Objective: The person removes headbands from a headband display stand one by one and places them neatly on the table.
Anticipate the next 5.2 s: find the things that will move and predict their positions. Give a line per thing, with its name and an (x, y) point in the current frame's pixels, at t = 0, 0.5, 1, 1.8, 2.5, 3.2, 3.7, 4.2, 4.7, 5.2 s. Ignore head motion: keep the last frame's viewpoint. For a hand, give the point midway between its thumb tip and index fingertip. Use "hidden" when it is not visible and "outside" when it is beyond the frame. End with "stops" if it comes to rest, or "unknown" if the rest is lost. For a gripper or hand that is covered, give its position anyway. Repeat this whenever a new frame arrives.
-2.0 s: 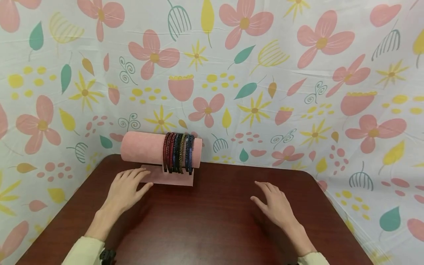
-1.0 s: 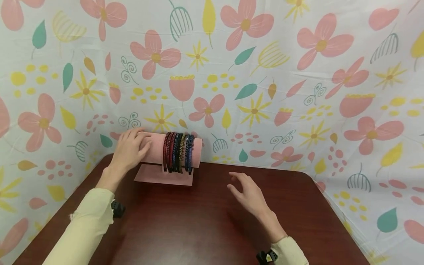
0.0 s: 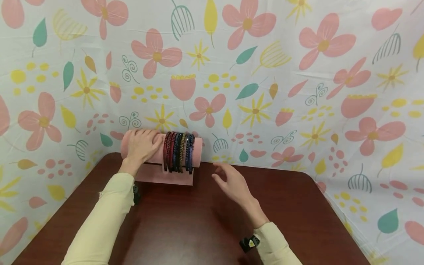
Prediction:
blue beaded headband: (191, 153) (191, 153) (191, 153) (192, 150) (212, 151) (216, 169) (212, 176) (210, 179) stops
right hand: (219, 170) (204, 160) (199, 159) (198, 158) (211, 162) (211, 176) (206, 182) (203, 184) (209, 171) (205, 157)

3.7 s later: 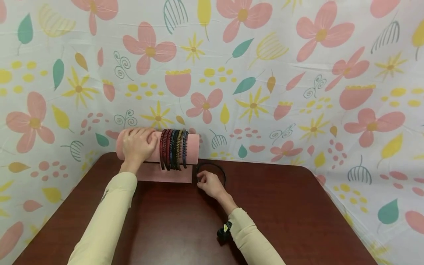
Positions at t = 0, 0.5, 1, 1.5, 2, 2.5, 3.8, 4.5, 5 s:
silvery purple beaded headband: (185, 148) (185, 148) (185, 148) (185, 148) (185, 148) (184, 148) (197, 147) (214, 148) (224, 152)
right hand: (204, 179) (202, 182) (207, 168) (203, 154) (189, 146) (188, 148) (199, 147) (216, 148) (226, 152)

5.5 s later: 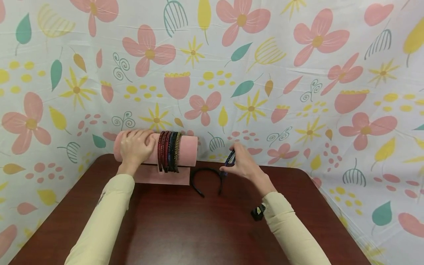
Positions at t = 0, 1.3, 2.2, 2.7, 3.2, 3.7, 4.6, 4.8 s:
silvery purple beaded headband: (231, 159) (238, 178) (239, 182) stops
right hand: (232, 159) (234, 169) (233, 175) (229, 163) (218, 156) (202, 150) (180, 149) (180, 149)

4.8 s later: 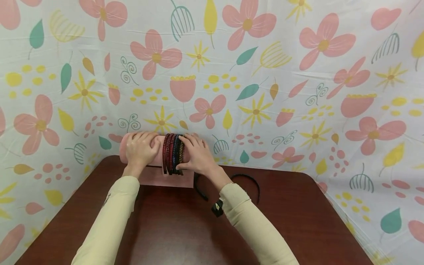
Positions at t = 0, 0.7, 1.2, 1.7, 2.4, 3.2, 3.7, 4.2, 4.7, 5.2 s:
gold beaded headband: (181, 152) (184, 153) (191, 152) (200, 153) (217, 155) (246, 160) (265, 165) (276, 178) (277, 185) (277, 189)
right hand: (185, 151) (188, 153) (194, 153) (202, 153) (218, 156) (245, 159) (262, 163) (274, 171) (274, 176) (273, 181)

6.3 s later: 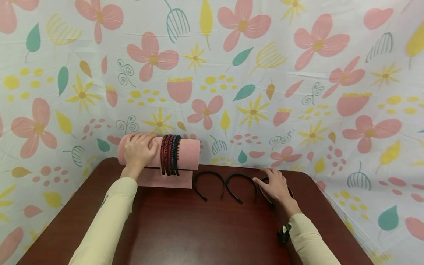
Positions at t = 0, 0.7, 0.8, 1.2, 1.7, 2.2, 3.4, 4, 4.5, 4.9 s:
dark green beaded headband: (176, 153) (176, 153) (176, 153) (176, 153) (176, 153) (176, 153) (176, 153) (185, 154) (197, 155) (212, 156)
right hand: (265, 175) (249, 168) (246, 167) (227, 163) (207, 158) (191, 157) (183, 154) (190, 154) (201, 155) (218, 157)

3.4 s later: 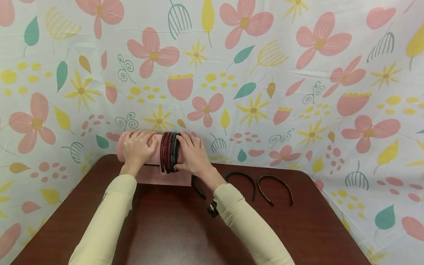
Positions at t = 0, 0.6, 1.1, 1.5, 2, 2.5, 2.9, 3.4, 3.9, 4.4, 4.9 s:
dark green beaded headband: (176, 151) (185, 152) (197, 153) (212, 154) (236, 159) (254, 165) (273, 170) (292, 180) (303, 185) (308, 184) (310, 185)
right hand: (183, 152) (190, 152) (201, 153) (218, 155) (241, 160) (260, 164) (277, 169) (293, 176) (302, 179) stops

